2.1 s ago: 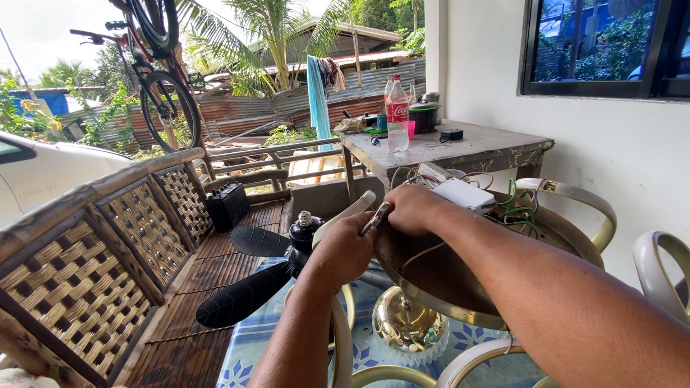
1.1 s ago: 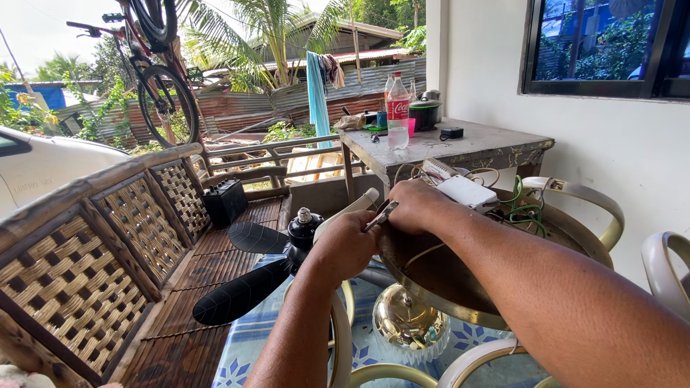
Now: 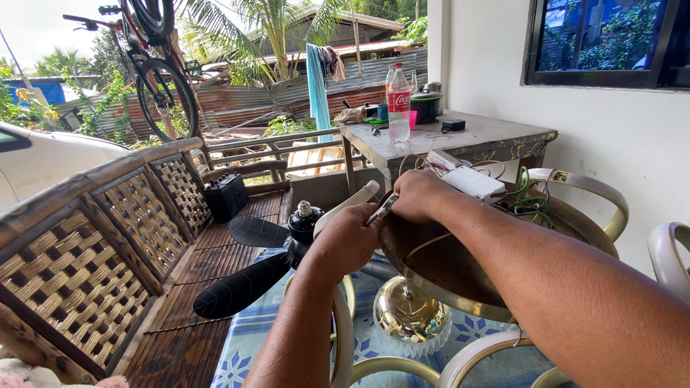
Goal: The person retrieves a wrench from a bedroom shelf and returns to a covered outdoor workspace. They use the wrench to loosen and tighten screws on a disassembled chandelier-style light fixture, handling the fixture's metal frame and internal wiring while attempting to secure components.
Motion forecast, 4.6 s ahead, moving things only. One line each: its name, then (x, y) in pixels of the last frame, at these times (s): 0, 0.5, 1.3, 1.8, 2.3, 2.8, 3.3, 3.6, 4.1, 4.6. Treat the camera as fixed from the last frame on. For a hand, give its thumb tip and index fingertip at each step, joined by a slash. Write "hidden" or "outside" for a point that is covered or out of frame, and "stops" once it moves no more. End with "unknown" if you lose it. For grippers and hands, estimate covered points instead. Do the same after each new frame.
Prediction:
small metal wrench: (381, 211) (380, 210) (382, 210) (354, 192) (359, 185) (363, 179) stops
left hand: (387, 220)/(388, 218) (387, 223)/(387, 220) (387, 221)/(387, 215) (365, 204)/(375, 216) (383, 190)/(391, 195) (388, 196)/(391, 200) (385, 197)/(389, 197) (389, 198)/(389, 201) (384, 199)/(390, 201) (382, 196)/(387, 200)

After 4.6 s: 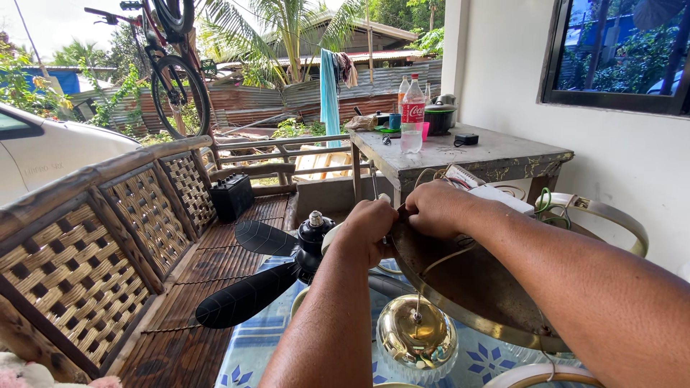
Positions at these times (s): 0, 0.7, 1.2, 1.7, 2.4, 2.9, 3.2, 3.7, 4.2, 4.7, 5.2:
small metal wrench: (375, 188) (377, 187) (378, 188) (378, 189) (376, 188) (402, 180) (441, 227) (413, 238) hidden hidden hidden
brass chandelier light fixture: (502, 277) (502, 276) (503, 279) (503, 280) (489, 267) (481, 263) (479, 259) (480, 260) (486, 264) (496, 278) (500, 283)
white plastic driver box: (502, 198) (502, 198) (502, 198) (502, 198) (470, 200) (486, 203) (495, 208) (484, 208) (480, 199) (494, 214) (491, 221)
tangle of green and beige wires: (548, 210) (548, 210) (548, 210) (548, 210) (548, 210) (539, 247) (561, 258) (572, 266) (557, 244) (647, 250) (650, 240)
left hand: (397, 212)/(402, 216) (398, 216)/(403, 221) (398, 217)/(404, 222) (398, 214)/(403, 222) (384, 217)/(393, 226) (387, 213)/(383, 209) (432, 247)/(420, 252) (397, 243)/(394, 241) (475, 193)/(446, 214) (461, 219)/(449, 193) (456, 230)/(449, 205)
right hand: (415, 222)/(413, 219) (412, 223)/(413, 219) (419, 223)/(405, 218) (415, 223)/(414, 218) (455, 186)/(458, 170) (489, 205)/(492, 201) (497, 218)/(493, 190) (491, 227)/(487, 199) (479, 253)/(466, 242) (532, 228)/(510, 216) (546, 232)/(528, 228)

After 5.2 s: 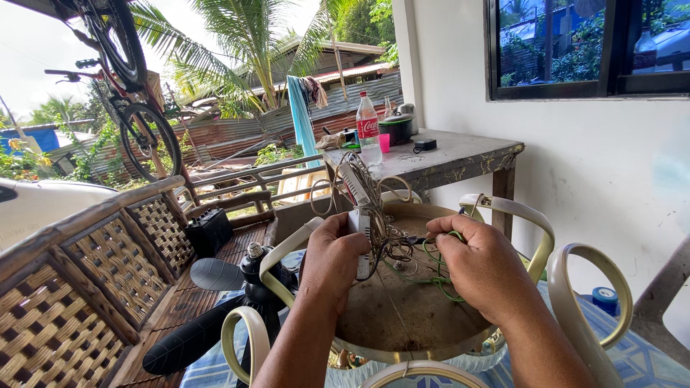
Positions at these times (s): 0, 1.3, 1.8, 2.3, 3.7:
brass chandelier light fixture: (410, 289) (400, 273) (396, 279) stops
white plastic driver box: (360, 237) (344, 219) (345, 225) (349, 220) hidden
tangle of green and beige wires: (414, 248) (392, 220) (372, 234) (339, 262) (357, 257)
left hand: (365, 244)/(363, 221) (350, 224)/(349, 219) (356, 238)/(352, 237) (364, 241)/(354, 242) (368, 247)/(368, 234)
right hand: (439, 236)/(431, 232) (467, 209)/(461, 200) (443, 245)/(421, 216) (410, 240)/(400, 207) (384, 242)/(383, 227)

